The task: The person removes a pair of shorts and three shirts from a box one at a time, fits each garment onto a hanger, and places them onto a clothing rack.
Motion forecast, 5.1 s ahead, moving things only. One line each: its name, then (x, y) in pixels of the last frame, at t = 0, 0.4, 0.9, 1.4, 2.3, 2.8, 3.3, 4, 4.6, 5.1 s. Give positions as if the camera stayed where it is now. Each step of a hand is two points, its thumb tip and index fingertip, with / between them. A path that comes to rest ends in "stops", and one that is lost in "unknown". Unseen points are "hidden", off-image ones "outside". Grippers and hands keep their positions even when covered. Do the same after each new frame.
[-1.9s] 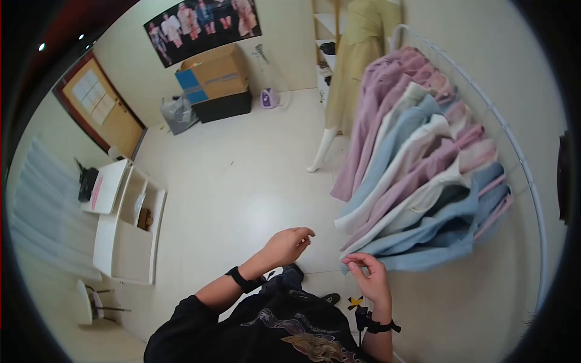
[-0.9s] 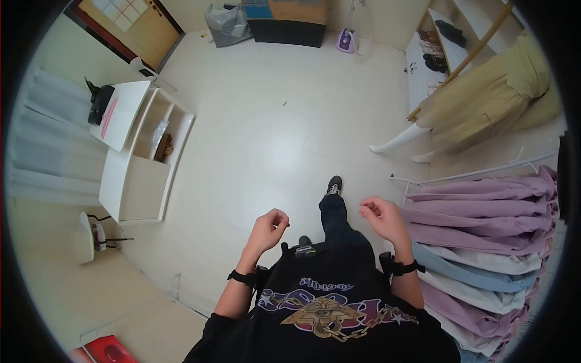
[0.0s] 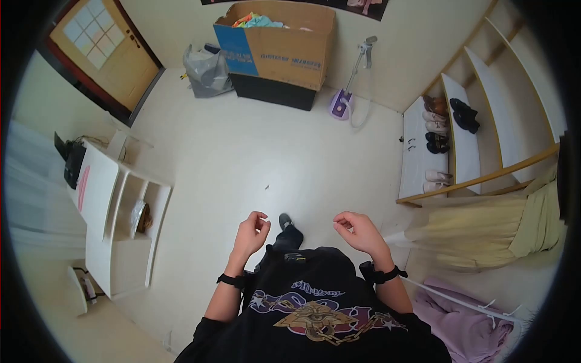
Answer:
lilac shorts: hidden (306, 33) (306, 33) (306, 33) (312, 43) (298, 15) (208, 0) (141, 84) (134, 96) (98, 80)
left hand: (269, 222)/(266, 218) (266, 136)/(265, 132) (250, 78)/(249, 78) (242, 30)/(243, 31) (234, 31)/(234, 33) (233, 31)/(233, 33) (185, 38)/(202, 36) (150, 66)/(139, 79) (141, 142)/(140, 143) (100, 106)/(97, 108)
right hand: (337, 226)/(337, 222) (341, 127)/(341, 126) (309, 44)/(309, 44) (295, 9)/(296, 10) (294, 49)/(295, 49) outside outside (151, 56)/(133, 74) (118, 67)/(118, 73) (92, 62)/(93, 65)

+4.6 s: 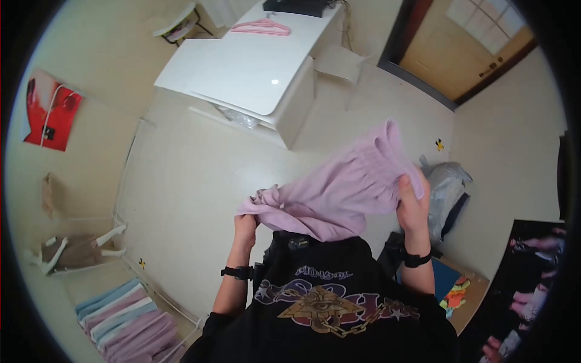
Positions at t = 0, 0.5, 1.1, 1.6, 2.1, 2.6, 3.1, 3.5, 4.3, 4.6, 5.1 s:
lilac shorts: (336, 191) (365, 61) (336, 11) outside outside outside (267, 4) (264, 12) (280, 118) (246, 203) (223, 291)
pink hanger: (261, 27) (261, 27) (261, 27) (261, 27) (261, 27) (261, 27) (257, 25) outside (205, 69) (165, 154) (153, 230)
left hand: (254, 208)/(258, 200) (303, 115)/(306, 99) (322, 48)/(309, 35) (325, 12)/(322, 4) outside outside outside (277, 19)/(269, 11) (317, 140)/(298, 125) (299, 210)/(276, 205) (271, 290)/(252, 289)
right hand: (396, 177)/(388, 162) (422, 78)/(419, 68) (342, 31)/(336, 28) (350, 10)/(335, 4) outside (280, 20)/(284, 21) (274, 21)/(275, 20) outside/(254, 1) (191, 101)/(206, 97) (178, 196)/(189, 188) (171, 264)/(178, 260)

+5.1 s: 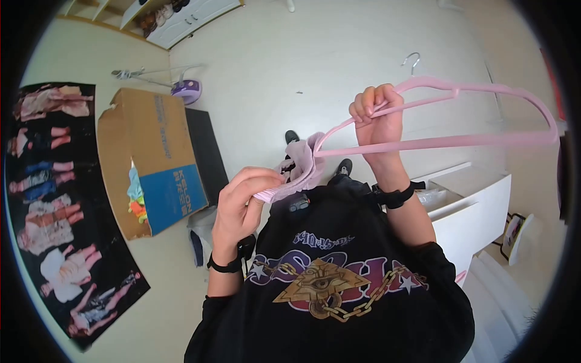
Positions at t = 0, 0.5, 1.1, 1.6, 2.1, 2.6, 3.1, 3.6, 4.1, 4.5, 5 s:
lilac shorts: (298, 169) (268, 97) (236, 38) outside outside outside outside outside outside outside hidden
pink hanger: (436, 113) (401, 51) (255, 12) outside outside outside hidden hidden hidden hidden hidden
left hand: (261, 190)/(276, 182) (222, 104)/(235, 93) (199, 12)/(201, 7) outside outside outside outside unknown
right hand: (387, 86)/(383, 102) (348, 30)/(343, 41) (282, 39)/(283, 44) outside outside outside unknown

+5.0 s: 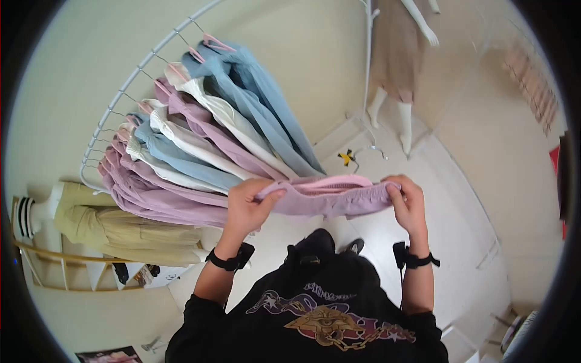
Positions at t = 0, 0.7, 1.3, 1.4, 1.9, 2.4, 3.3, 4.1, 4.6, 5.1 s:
lilac shorts: (329, 200) (369, 103) (289, 63) (272, 59) (257, 57) (257, 62) hidden hidden hidden hidden
pink hanger: (334, 183) (355, 59) (262, 25) (248, 19) (233, 20) (231, 22) hidden hidden hidden hidden
left hand: (280, 193)/(276, 185) (315, 88)/(313, 82) (262, 64)/(254, 57) (259, 55)/(249, 52) (256, 52)/(243, 53) (274, 73)/(250, 81) (328, 330)/(330, 328) outside outside outside
right hand: (390, 187)/(384, 182) (407, 63)/(407, 55) (281, 15)/(275, 5) (270, 14)/(263, 4) (284, 45)/(272, 39) (294, 60)/(293, 62) (267, 298)/(269, 296) outside outside outside

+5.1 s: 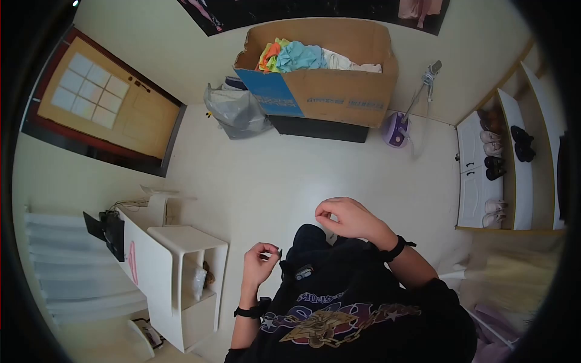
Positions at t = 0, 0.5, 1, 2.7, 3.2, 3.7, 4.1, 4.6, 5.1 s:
white shorts: (336, 61) (336, 61) (336, 61) (165, 100) (133, 173) (116, 182) (107, 199) (109, 223) (109, 224)
left hand: (276, 252)/(275, 251) (259, 125)/(260, 125) (277, 86)/(278, 85) (191, 127)/(142, 129) (144, 164)/(135, 167) (121, 173)/(112, 180) (106, 195)/(104, 203) (104, 241)/(109, 237) (109, 234)/(110, 236)
right hand: (322, 218)/(323, 216) (330, 102)/(330, 103) (333, 56)/(338, 51) (148, 85)/(149, 90) (111, 166)/(111, 169) (100, 181)/(101, 184) (96, 199)/(99, 197) (100, 209)/(101, 212) (99, 215)/(100, 218)

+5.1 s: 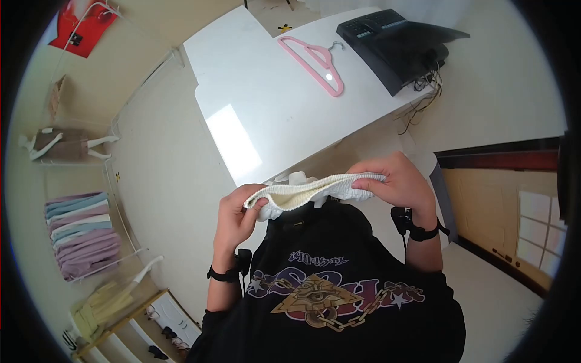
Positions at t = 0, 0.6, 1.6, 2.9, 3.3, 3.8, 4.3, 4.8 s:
white shorts: (309, 191) (279, 147) (301, 118) (247, 273) (259, 337) (238, 339) (188, 298) (154, 294)
pink hanger: (313, 64) (313, 64) (312, 64) (192, 112) (221, 291) (227, 304) (195, 279) (164, 279)
left hand: (264, 197)/(265, 191) (271, 167)/(256, 152) (303, 153)/(287, 151) (265, 288)/(256, 297) (273, 338)/(268, 347) (252, 341)/(249, 348) (194, 317)/(194, 327) (153, 307)/(153, 313)
right hand: (355, 185)/(351, 176) (310, 126)/(311, 124) (337, 77)/(341, 76) (204, 145)/(222, 169) (238, 301)/(243, 298) (220, 315)/(224, 305) (177, 265)/(177, 259) (157, 278)/(155, 273)

